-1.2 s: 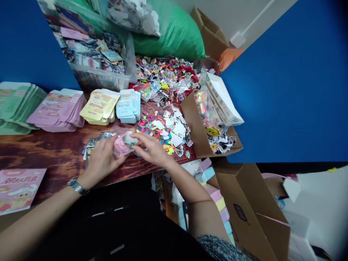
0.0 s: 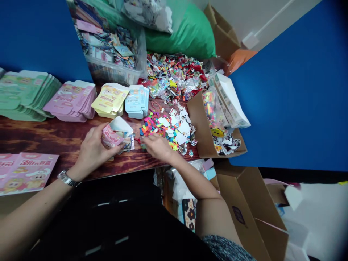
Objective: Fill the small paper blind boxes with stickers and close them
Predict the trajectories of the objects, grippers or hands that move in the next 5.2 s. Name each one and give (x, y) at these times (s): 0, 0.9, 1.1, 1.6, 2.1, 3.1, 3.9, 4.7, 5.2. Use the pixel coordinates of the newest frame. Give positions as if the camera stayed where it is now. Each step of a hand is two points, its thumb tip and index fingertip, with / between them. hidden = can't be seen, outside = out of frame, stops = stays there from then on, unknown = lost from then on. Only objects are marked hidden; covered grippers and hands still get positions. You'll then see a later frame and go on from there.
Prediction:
pink paper blind box: (115, 135) (125, 138) (125, 139) (124, 133) (124, 137) (122, 141) (121, 140) (114, 149) (103, 156)
left hand: (122, 143)/(110, 124) (132, 147)/(123, 129) (133, 147)/(125, 130) (129, 144)/(118, 123) (126, 145)/(117, 125) (127, 149)/(119, 128) (124, 148)/(110, 123) (118, 158)/(101, 131) (105, 163)/(87, 137)
right hand: (146, 144)/(142, 143) (136, 129)/(124, 122) (131, 135)/(126, 130) (133, 140)/(136, 129) (132, 133)/(132, 129) (129, 138)/(123, 129) (126, 139)/(120, 135) (115, 156)/(116, 134) (108, 158)/(105, 136)

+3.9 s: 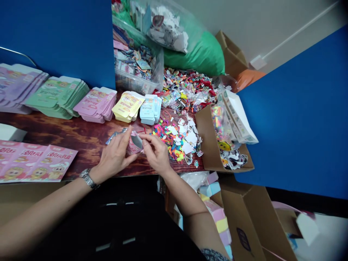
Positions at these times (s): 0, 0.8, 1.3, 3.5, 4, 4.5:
pink paper blind box: (134, 143) (126, 150) (117, 156) (65, 164) stops
pink paper blind box: (94, 102) (94, 102) (94, 102) (94, 102) (94, 102) (105, 110)
left hand: (136, 151)/(130, 127) (130, 159)/(121, 133) (118, 163)/(109, 137) unknown
right hand: (141, 142)/(136, 138) (129, 158)/(134, 137) (123, 159)/(125, 138) (150, 134)/(144, 129) (154, 132)/(151, 127) (146, 134)/(144, 128)

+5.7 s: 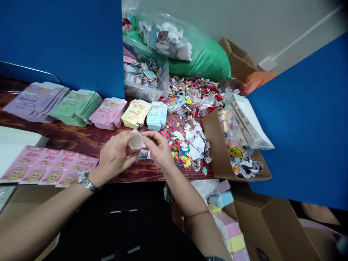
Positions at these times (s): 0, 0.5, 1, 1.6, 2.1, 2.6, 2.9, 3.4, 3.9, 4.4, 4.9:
pink paper blind box: (136, 141) (134, 144) (125, 145) (107, 131) (124, 140) (136, 145) (142, 145) (144, 146) (146, 147) (149, 148) (154, 148)
dark picture card: hidden hidden hidden (125, 154) (143, 132) (138, 141) (144, 143) (145, 145) (146, 147) (149, 148) hidden
small white-backed stickers: hidden hidden hidden hidden hidden hidden hidden (180, 133) (182, 138) (175, 147) (163, 148)
left hand: (137, 150)/(135, 133) (138, 150)/(130, 126) (140, 156)/(117, 119) (122, 143)/(110, 123) (129, 146)/(121, 132) (140, 151)/(133, 133) (145, 152)/(140, 129) (148, 153)/(145, 132) (149, 154)/(146, 134) (151, 156)/(149, 136) (152, 154)/(153, 138)
right hand: (141, 136)/(138, 135) (138, 146)/(133, 132) (146, 135)/(143, 128) (128, 151)/(130, 142) (159, 132)/(157, 127) (171, 134)/(168, 130) (179, 133)/(176, 129) (178, 133)/(177, 129) (184, 136)/(182, 135) (176, 148)/(176, 146) (167, 148)/(167, 150)

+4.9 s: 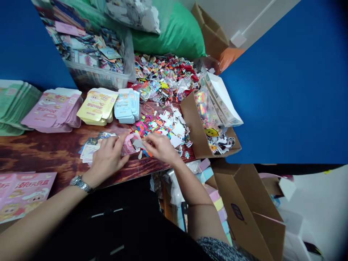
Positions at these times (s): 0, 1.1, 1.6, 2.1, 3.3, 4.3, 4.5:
pink paper blind box: (129, 144) (124, 152) (125, 149) (123, 144) (114, 144) (116, 148) (114, 150)
left hand: (128, 152)/(126, 134) (125, 159)/(120, 139) (126, 158)/(121, 137) (127, 152)/(119, 133) (122, 152)/(109, 130) (122, 156)/(115, 136) (123, 157)/(109, 135)
right hand: (143, 143)/(144, 145) (131, 131)/(129, 131) (154, 109)/(151, 108) (154, 107)/(151, 106) (123, 144)/(116, 139) (124, 145)/(117, 135) (123, 144)/(115, 142)

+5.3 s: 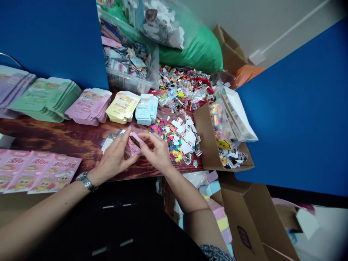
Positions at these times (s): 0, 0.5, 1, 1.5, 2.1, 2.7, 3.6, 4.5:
pink paper blind box: (133, 144) (133, 146) (133, 146) (132, 146) (119, 154) (61, 164) (71, 171) (71, 171)
left hand: (137, 152)/(130, 127) (137, 154)/(128, 130) (135, 154)/(127, 129) (135, 154)/(127, 130) (122, 161)/(118, 136) (70, 167)/(62, 148) (64, 128)/(50, 115) (93, 129)/(86, 115)
right hand: (140, 141)/(136, 136) (140, 146)/(133, 143) (140, 147)/(137, 136) (137, 151)/(135, 136) (121, 154)/(117, 137) (84, 167)/(78, 149) unknown

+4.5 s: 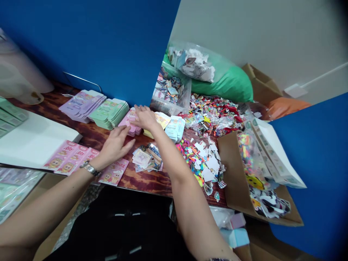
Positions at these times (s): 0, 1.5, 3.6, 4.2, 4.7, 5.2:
pink paper blind box: (130, 120) (155, 153) (136, 139) (155, 156) (162, 156) (164, 157)
bluish picture card: hidden hidden (148, 154) (165, 155) hidden hidden
left hand: (134, 140)/(131, 128) (154, 161)/(155, 146) (144, 153)/(134, 131) (153, 162)/(156, 145) (160, 162)/(164, 144) (161, 164)/(163, 145)
right hand: (131, 122)/(134, 109) (164, 151)/(158, 146) (155, 155)/(152, 151) (169, 156)/(163, 151) (172, 158)/(167, 150) (200, 147)/(200, 146)

